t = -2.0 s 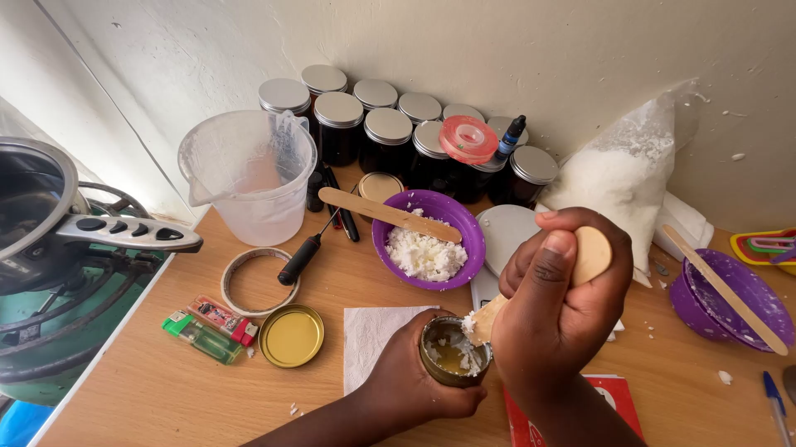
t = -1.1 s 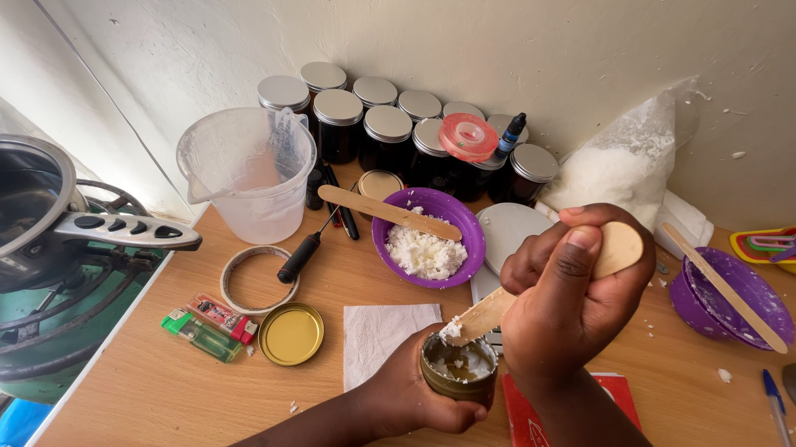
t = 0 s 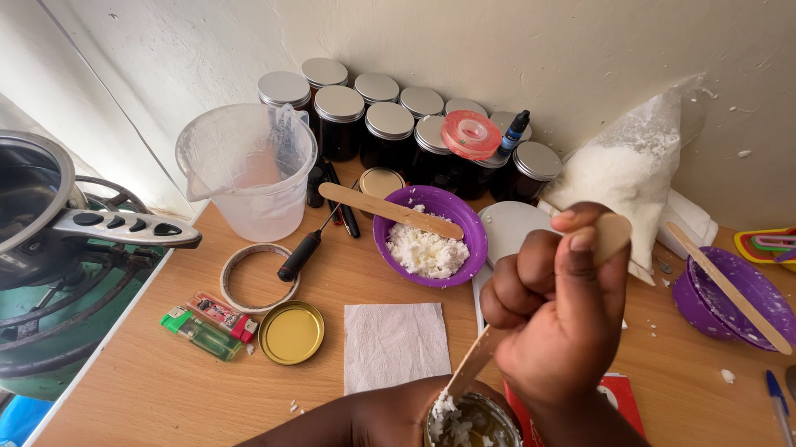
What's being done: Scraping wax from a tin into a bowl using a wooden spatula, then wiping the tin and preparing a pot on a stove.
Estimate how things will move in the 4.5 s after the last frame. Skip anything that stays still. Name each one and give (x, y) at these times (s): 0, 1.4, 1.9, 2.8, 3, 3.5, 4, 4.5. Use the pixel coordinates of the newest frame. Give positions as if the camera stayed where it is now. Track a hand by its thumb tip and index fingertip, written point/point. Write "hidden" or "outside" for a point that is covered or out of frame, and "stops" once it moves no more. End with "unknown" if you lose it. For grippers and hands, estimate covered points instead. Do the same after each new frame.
small round gold tin: (473, 426) (458, 395) (466, 404) (454, 351) (455, 355) (456, 349) (450, 340) (461, 359)
wooden spatula with waxy tip: (488, 343) (516, 317) (502, 330) (523, 280) (546, 277) (557, 298) (532, 320) (520, 319)
left hand: (501, 288)/(502, 282) outside/(494, 384) outside/(500, 379) (475, 407)/(474, 327) (474, 410)/(475, 337) (482, 401)/(471, 333) (482, 374)/(459, 310) (495, 398)/(477, 341)
right hand: (584, 232)/(561, 235) (657, 269)/(627, 260) (606, 225)/(587, 229) (618, 194)/(599, 200) (669, 189)/(647, 196) (692, 209)/(663, 216) (638, 284)/(621, 271) (632, 281)/(618, 271)

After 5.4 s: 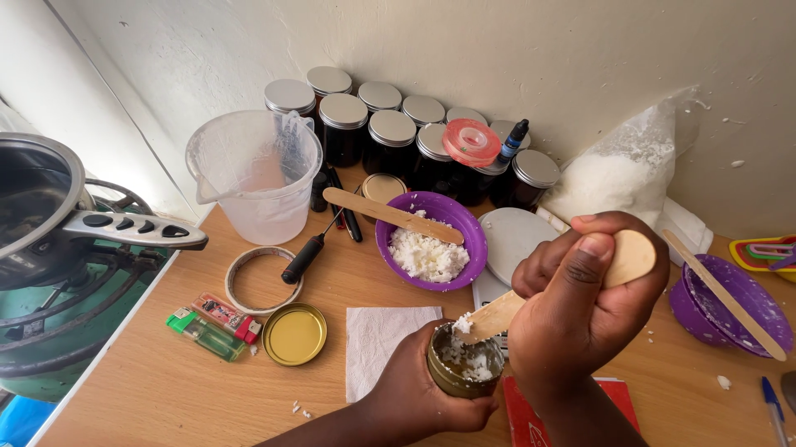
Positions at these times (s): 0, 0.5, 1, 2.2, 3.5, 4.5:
small round gold tin: (465, 360) (466, 385) (472, 390) (463, 392) (443, 326) (439, 322)
wooden spatula with waxy tip: (512, 307) (509, 311) (509, 313) (501, 310) (501, 300) (524, 270)
left hand: (494, 399)/(478, 345) (490, 439)/(489, 386) (452, 441)/(485, 351) outside/(494, 401) (469, 362)/(454, 307) (468, 353)/(447, 291)
right hand: (604, 241)/(592, 236) (611, 235)/(596, 236) (589, 217)/(577, 215) (608, 238)/(587, 239) (568, 268)/(544, 258) (569, 226)/(534, 232)

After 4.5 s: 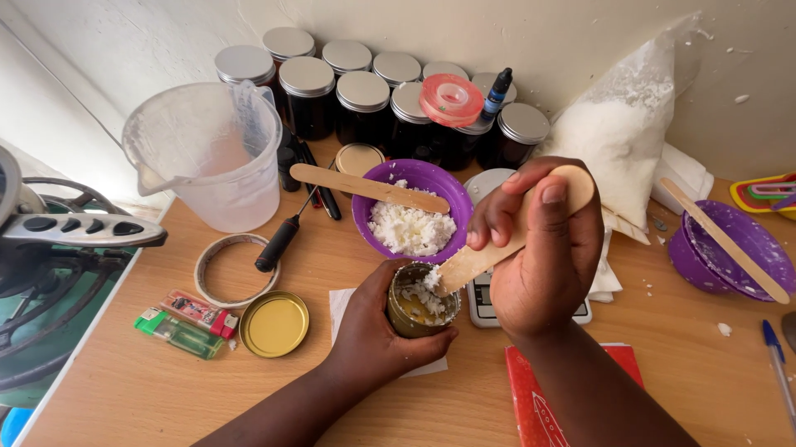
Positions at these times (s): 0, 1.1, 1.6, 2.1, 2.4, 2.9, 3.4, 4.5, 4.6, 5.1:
small round gold tin: (423, 300) (432, 315) (414, 304) (395, 298) (405, 307) (385, 281) (399, 295) (408, 305) (411, 311) (422, 316)
wooden spatula with waxy tip: (504, 241) (524, 246) (510, 280) (507, 289) (499, 277) (479, 264) (486, 240) (507, 263) (506, 291) (492, 259)
left hand: (455, 331)/(429, 266) (462, 349)/(436, 279) (449, 331)/(412, 265) (430, 323)/(397, 254) (437, 345)/(422, 272) (424, 305)/(388, 247) (432, 329)/(411, 264) (437, 345)/(423, 274) (438, 351)/(428, 281) (446, 360)/(438, 291)
right hand: (552, 185)/(514, 196) (633, 201)/(546, 182) (499, 276)/(476, 275) (549, 289)/(512, 292) (532, 273)/(508, 288) (492, 266)/(466, 250) (521, 222)/(490, 224) (541, 265)/(507, 266) (525, 295)/(493, 293) (538, 252)/(499, 262)

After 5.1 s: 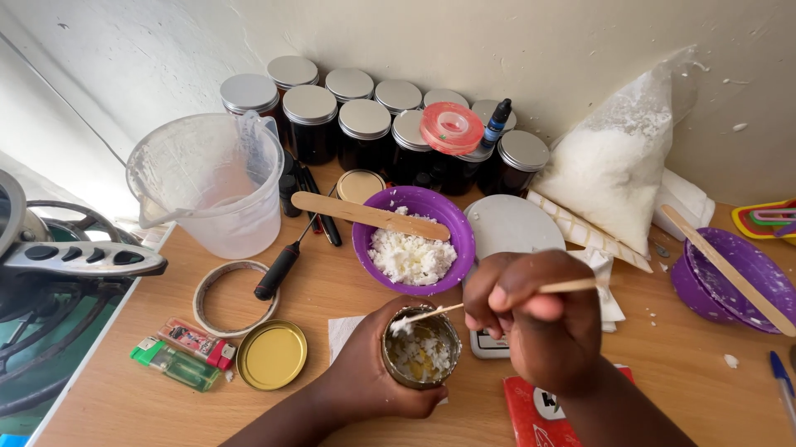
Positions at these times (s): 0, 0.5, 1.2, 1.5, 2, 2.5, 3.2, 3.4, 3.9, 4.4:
small round gold tin: (420, 346) (410, 327) (394, 315) (393, 319) (407, 342) (416, 340) (431, 308) (448, 287) (459, 324) (478, 371)
wooden spatula with waxy tip: (490, 300) (471, 296) (466, 298) (468, 308) (472, 265) (497, 303) (565, 241) (566, 226) (515, 275) (498, 302)
left hand: (444, 394)/(437, 321) (434, 359)/(421, 302) (424, 338)/(398, 286) (425, 347)/(400, 286) (432, 384)/(428, 307) (443, 385)/(410, 303) (466, 342)/(433, 274) (475, 318)/(449, 259) (495, 360)/(462, 286) (501, 424)/(519, 339)
right hand: (536, 298)/(497, 303) (467, 302)/(444, 303) (462, 306)/(437, 300) (482, 313)/(458, 294) (512, 229)/(481, 240) (507, 289)/(480, 259) (692, 217)/(594, 161) (674, 190)/(597, 172) (627, 206)/(573, 219) (615, 210)/(563, 231)

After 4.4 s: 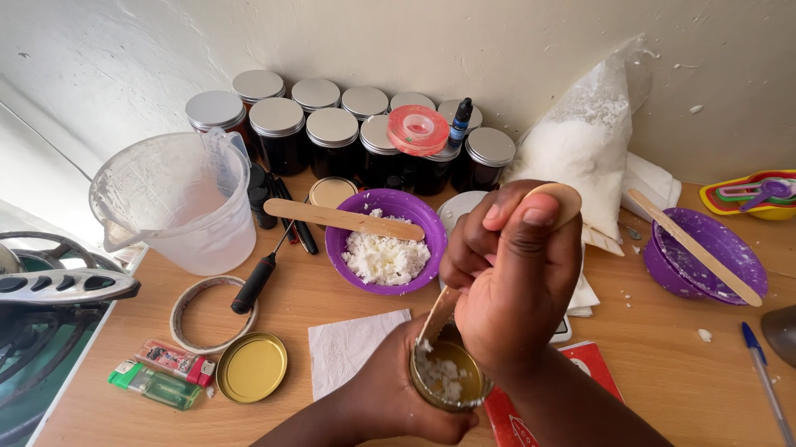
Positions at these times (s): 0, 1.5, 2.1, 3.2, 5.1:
small round gold tin: (450, 369) (426, 332) (423, 323) (430, 323) (489, 420)
wooden spatula with waxy tip: (446, 299) (446, 300) (469, 293) (484, 298) (473, 319)
left hand: (473, 418)/(489, 333) (463, 377)/(447, 300) (460, 365)/(439, 294) (466, 361)/(443, 292) (454, 309)/(464, 296)
right hand: (543, 203)/(505, 227) (555, 253)/(514, 255) (561, 253)/(511, 256) (601, 257)/(549, 258) (530, 158)/(513, 185)

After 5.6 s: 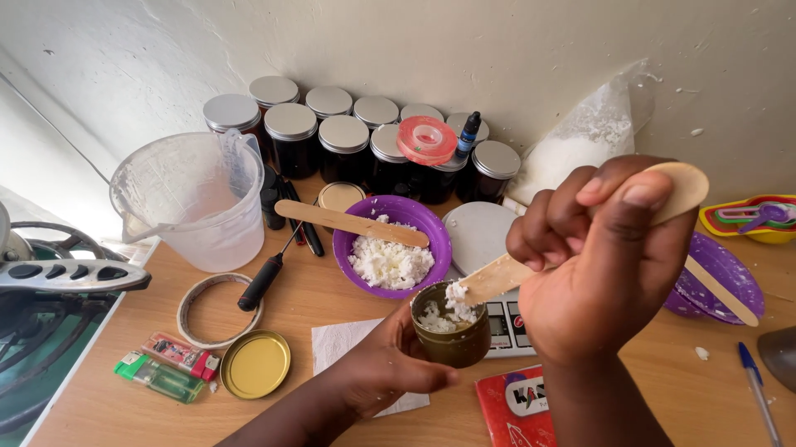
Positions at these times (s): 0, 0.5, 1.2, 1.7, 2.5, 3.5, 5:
small round gold tin: (450, 324) (446, 334) (444, 338) (442, 330) (450, 346) (456, 321) (482, 392)
wooden spatula with waxy tip: (522, 266) (514, 289) (521, 282) (517, 301) (514, 304) (548, 280) (514, 291)
left hand: (456, 382)/(458, 300) (483, 378)/(460, 311) (481, 389)/(464, 314) (485, 376)/(460, 307) (486, 400)/(477, 333) (453, 377)/(462, 289) (471, 410)/(503, 351)
right hand: (647, 183)/(600, 207) (673, 242)/(612, 245) (688, 194)/(626, 216) (726, 306)/(666, 300) (747, 297)/(678, 293) (777, 200)/(694, 222) (623, 147)/(596, 187)

